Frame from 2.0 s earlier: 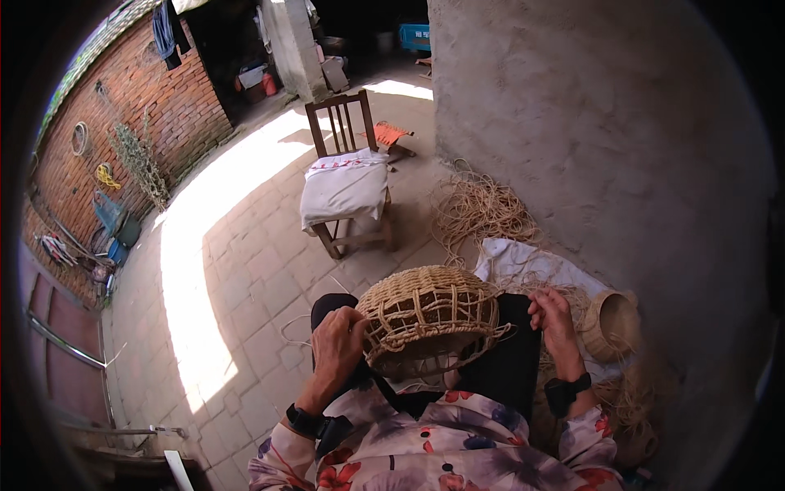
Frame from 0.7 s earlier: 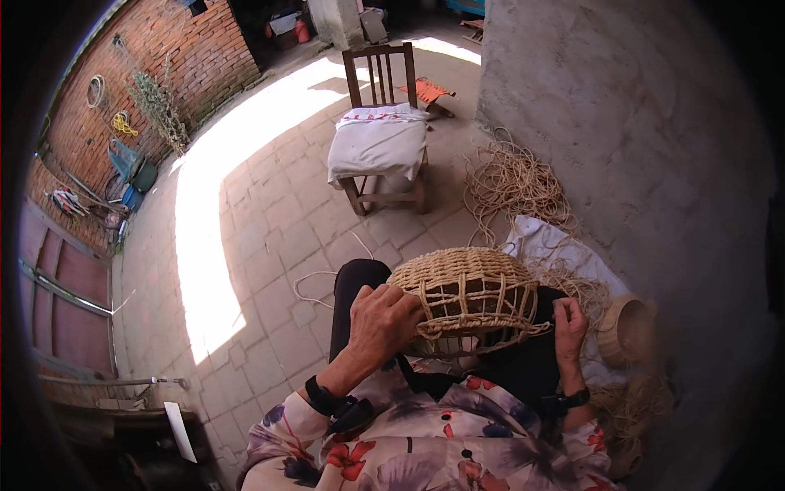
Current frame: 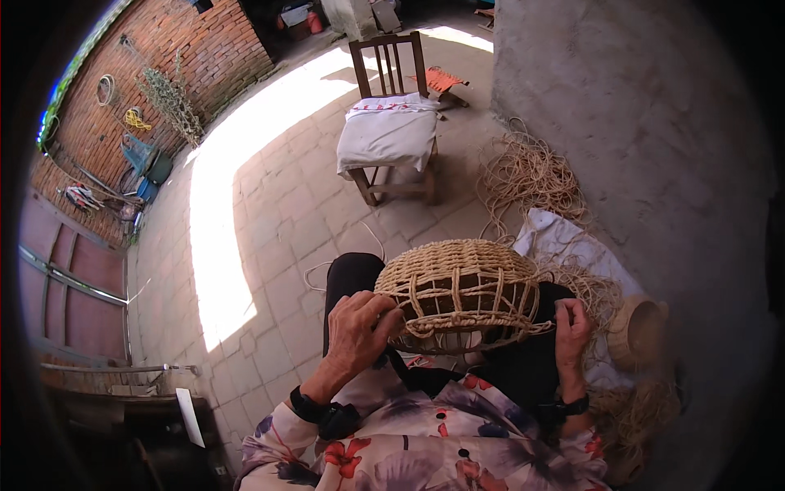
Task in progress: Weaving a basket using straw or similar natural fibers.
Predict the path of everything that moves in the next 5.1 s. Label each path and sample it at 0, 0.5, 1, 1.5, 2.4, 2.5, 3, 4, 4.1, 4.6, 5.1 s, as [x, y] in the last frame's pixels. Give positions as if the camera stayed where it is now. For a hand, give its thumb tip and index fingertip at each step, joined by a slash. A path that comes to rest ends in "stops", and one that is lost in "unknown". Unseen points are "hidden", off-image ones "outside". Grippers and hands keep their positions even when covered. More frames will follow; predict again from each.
partly woven straw basket: [459, 295] [421, 295] [473, 318] [506, 309] [456, 312] stops
twisted straw weaving cord: [405, 327] [375, 325] [360, 356] [418, 341] [388, 324] [378, 325] [381, 333] [385, 347] [380, 350] [355, 326] [326, 310]
left hand: [398, 317]/[390, 309] [369, 324]/[363, 333] [324, 344]/[327, 344] [348, 461]/[349, 441] [388, 330]/[386, 325] [367, 325]/[367, 320] [379, 322]/[374, 309] [389, 334]/[385, 316] [388, 338]/[385, 322] [365, 349]/[367, 349] [299, 312]/[298, 319]
right hand: [560, 304]/[558, 307] [532, 284]/[532, 299] [577, 325]/[576, 343] [608, 330]/[595, 339] [554, 327]/[555, 340] stops

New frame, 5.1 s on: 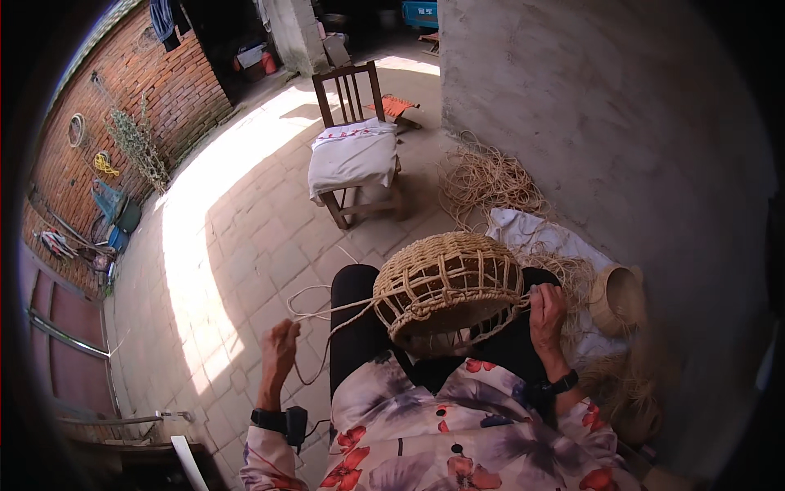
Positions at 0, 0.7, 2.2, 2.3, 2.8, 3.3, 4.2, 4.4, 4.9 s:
partly woven straw basket: [449, 291] [433, 294] [432, 293] [430, 293] [413, 292] [418, 288] [478, 297] [478, 297] [452, 302]
twisted straw weaving cord: [325, 312] [368, 298] [381, 306] [382, 306] [343, 321] [344, 304] [445, 316] [432, 342] [434, 350]
left hand: [295, 325]/[294, 333] [393, 313]/[386, 293] [374, 307]/[372, 309] [374, 308]/[373, 310] [410, 335]/[396, 322] [425, 309]/[420, 306] [428, 320]/[432, 312] [445, 301]/[445, 293] [444, 295]/[465, 263]
right hand: [536, 289]/[537, 298] [471, 305]/[461, 267] [476, 304]/[474, 285] [476, 305]/[474, 285] [418, 299]/[411, 287] [468, 264]/[473, 269] [447, 320]/[445, 275] [451, 323]/[440, 291] [485, 285]/[492, 287]

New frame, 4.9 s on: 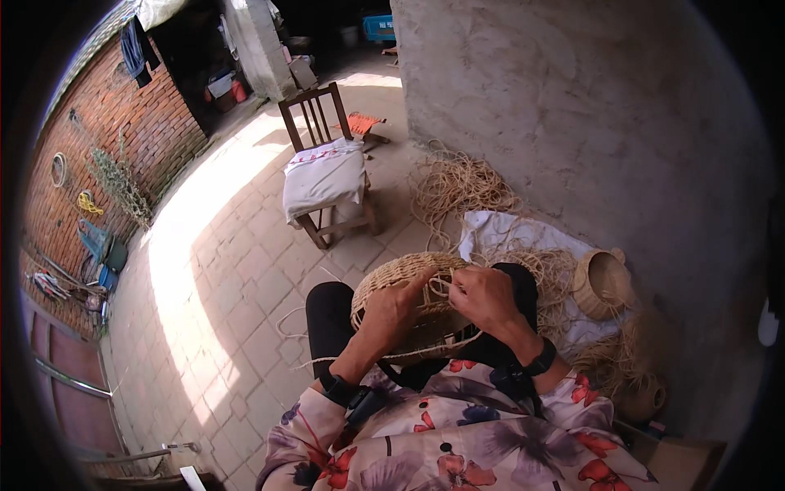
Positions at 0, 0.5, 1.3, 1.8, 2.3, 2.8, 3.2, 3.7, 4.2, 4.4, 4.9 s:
partly woven straw basket: [420, 304] [415, 306] [394, 312] [403, 307] [387, 313] [399, 308] [411, 301] [405, 308] [418, 303] stops
twisted straw weaving cord: [411, 352] [413, 361] [411, 299] [411, 294] [367, 299] [391, 306] [410, 386] [425, 293] [471, 340] [473, 337] [477, 332]
left hand: [414, 299]/[429, 266] [417, 295]/[428, 260] [382, 304]/[384, 277] [399, 306]/[401, 268] [332, 308]/[327, 288] [373, 321]/[372, 296] [384, 312]/[379, 283] [399, 310]/[398, 281] [369, 307]/[358, 289] [365, 300]/[351, 286] [348, 307]/[351, 318]
right hand: [452, 284]/[459, 286] [442, 290]/[450, 285] [424, 294]/[428, 293] [413, 295]/[418, 291] [400, 290]/[397, 277] [393, 301]/[397, 297] [383, 312]/[382, 306] [440, 285]/[440, 277] [504, 279]/[503, 278] stops

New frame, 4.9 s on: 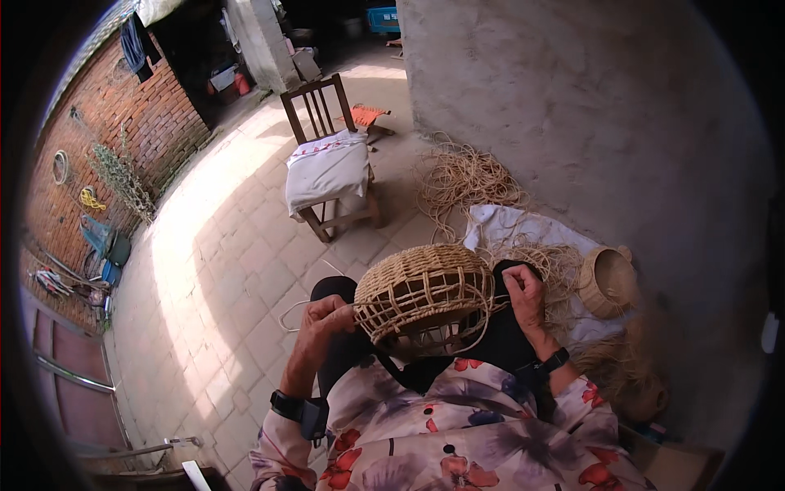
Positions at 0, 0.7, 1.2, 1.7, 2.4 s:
twisted straw weaving cord: [482, 331] [333, 294] [356, 315] [333, 323] [334, 301]
left hand: [350, 306]/[353, 316] [379, 315]/[378, 309] [349, 328]/[346, 329] [315, 326]/[311, 318] [406, 318]/[405, 313]
right hand: [507, 276]/[506, 276] [505, 277]/[504, 277] [505, 278]/[505, 278] [506, 278]/[506, 276] [456, 303]/[453, 288]

